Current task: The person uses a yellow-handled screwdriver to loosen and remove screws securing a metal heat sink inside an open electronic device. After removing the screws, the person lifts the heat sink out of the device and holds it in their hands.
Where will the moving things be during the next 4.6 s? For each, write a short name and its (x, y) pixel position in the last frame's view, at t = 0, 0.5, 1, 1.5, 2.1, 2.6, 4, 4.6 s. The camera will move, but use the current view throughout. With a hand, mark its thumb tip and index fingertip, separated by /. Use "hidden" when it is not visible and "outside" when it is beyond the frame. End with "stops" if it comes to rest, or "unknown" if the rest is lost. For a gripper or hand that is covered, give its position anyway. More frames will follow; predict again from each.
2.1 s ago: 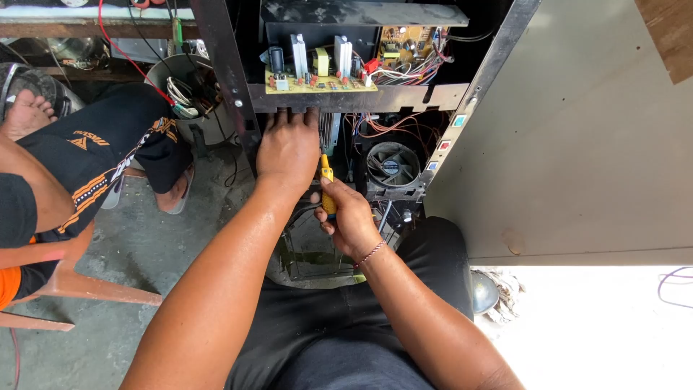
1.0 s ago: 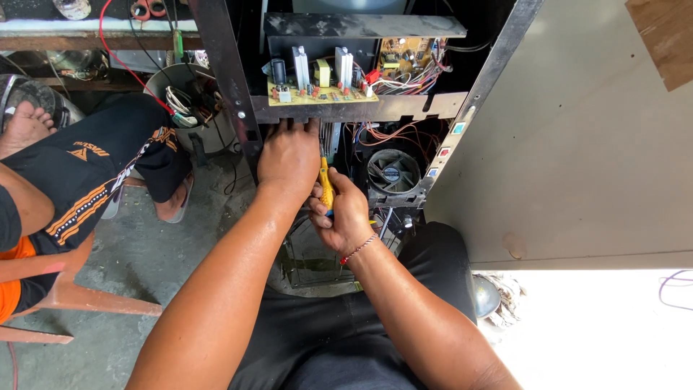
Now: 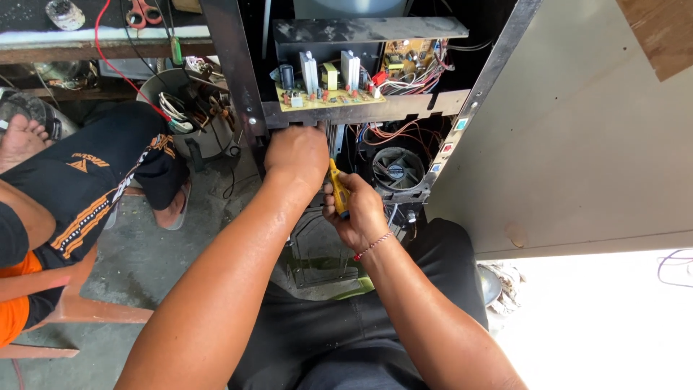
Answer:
left hand: (314, 145)/(319, 134) (308, 146)/(316, 134) (313, 144)/(317, 124) (307, 132)/(298, 118) (317, 134)/(316, 119) (317, 132)/(317, 122) (310, 135)/(311, 139) (311, 133)/(308, 139)
right hand: (341, 178)/(334, 178) (345, 174)/(340, 179) (337, 181)/(338, 175) (338, 177)/(334, 178) (327, 177)/(334, 166) (322, 175)/(329, 165) (336, 173)/(324, 176) (329, 171)/(327, 170)

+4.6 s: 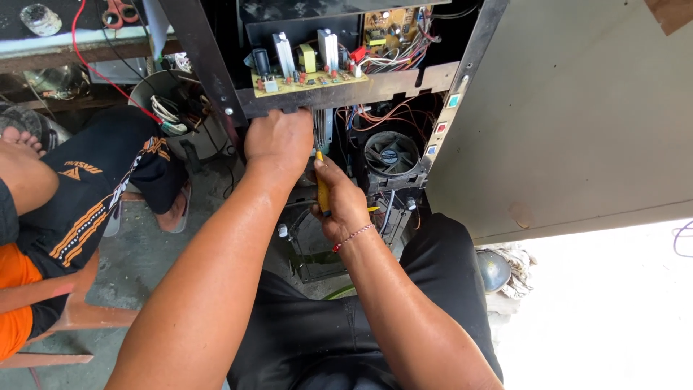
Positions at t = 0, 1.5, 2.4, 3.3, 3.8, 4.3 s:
yellow-handled screwdriver: (322, 180) (323, 176) (323, 181) (324, 180) (320, 194) (329, 187)
right hand: (318, 162)/(317, 160) (327, 165)/(317, 166) (330, 166)/(322, 173) (328, 170)/(324, 169) (321, 188)/(316, 182) (330, 181)/(324, 173)

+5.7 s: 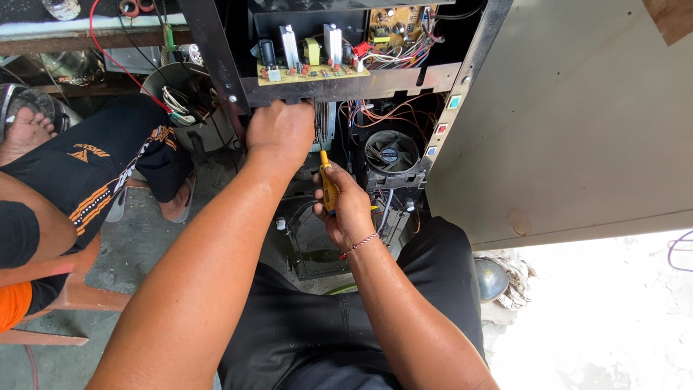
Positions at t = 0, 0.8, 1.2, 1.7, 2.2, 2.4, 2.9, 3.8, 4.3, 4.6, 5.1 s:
yellow-handled screwdriver: (327, 177) (326, 175) (327, 174) (324, 174) (323, 174) (323, 174) (322, 173) (324, 178) (322, 199) (329, 202) (330, 197)
left hand: (297, 117)/(296, 127) (298, 117)/(297, 128) (299, 118)/(298, 131) (297, 117)/(298, 130) (298, 117)/(298, 127) (298, 116)/(297, 127) (296, 115)/(296, 127) (299, 116)/(298, 126) (297, 125)/(303, 107) (301, 121)/(302, 110) (302, 111)/(297, 112)
right hand: (328, 170)/(324, 163) (327, 168)/(323, 162) (334, 165)/(322, 167) (327, 163)/(322, 165) (326, 165)/(319, 165) (325, 162)/(319, 165) (318, 165)/(319, 163) (327, 167)/(323, 165) (325, 192)/(320, 185) (331, 195)/(324, 187) (331, 191)/(325, 182)

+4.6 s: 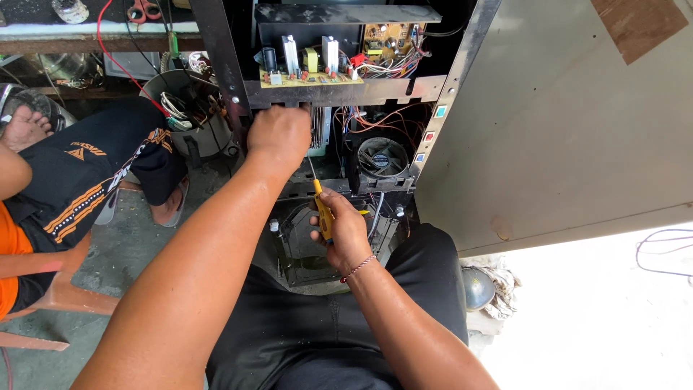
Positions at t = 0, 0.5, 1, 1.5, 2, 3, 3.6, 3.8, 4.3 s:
yellow-handled screwdriver: (322, 203) (322, 198) (319, 200) (331, 211) (315, 198) (292, 203) (289, 178) stops
left hand: (297, 126)/(298, 116) (299, 116)/(294, 117) (297, 129)/(304, 111) (305, 168)/(309, 121) (313, 190)/(323, 190) (297, 209)/(300, 203) (297, 180)/(302, 182) (297, 175)/(302, 176) (297, 176)/(301, 175)
right hand: (324, 195)/(317, 189) (324, 192)/(318, 184) (319, 193)/(314, 185) (329, 210)/(324, 200) (311, 224)/(318, 188) (313, 128)/(335, 124) stops

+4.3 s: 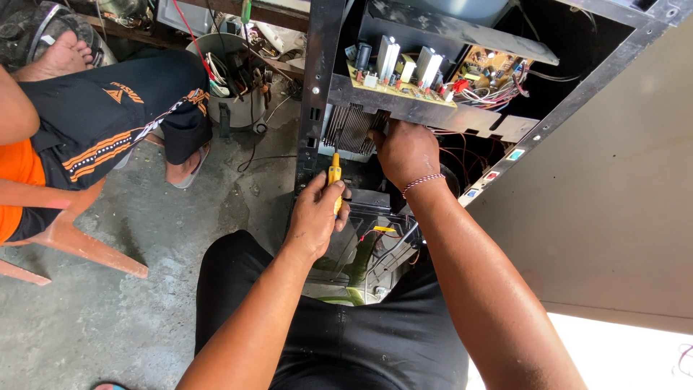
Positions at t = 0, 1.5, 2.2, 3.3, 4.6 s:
left hand: (343, 182)/(345, 181) (347, 186)/(328, 179) (340, 177)/(327, 178) (343, 170)/(336, 183) (319, 170)/(343, 182)

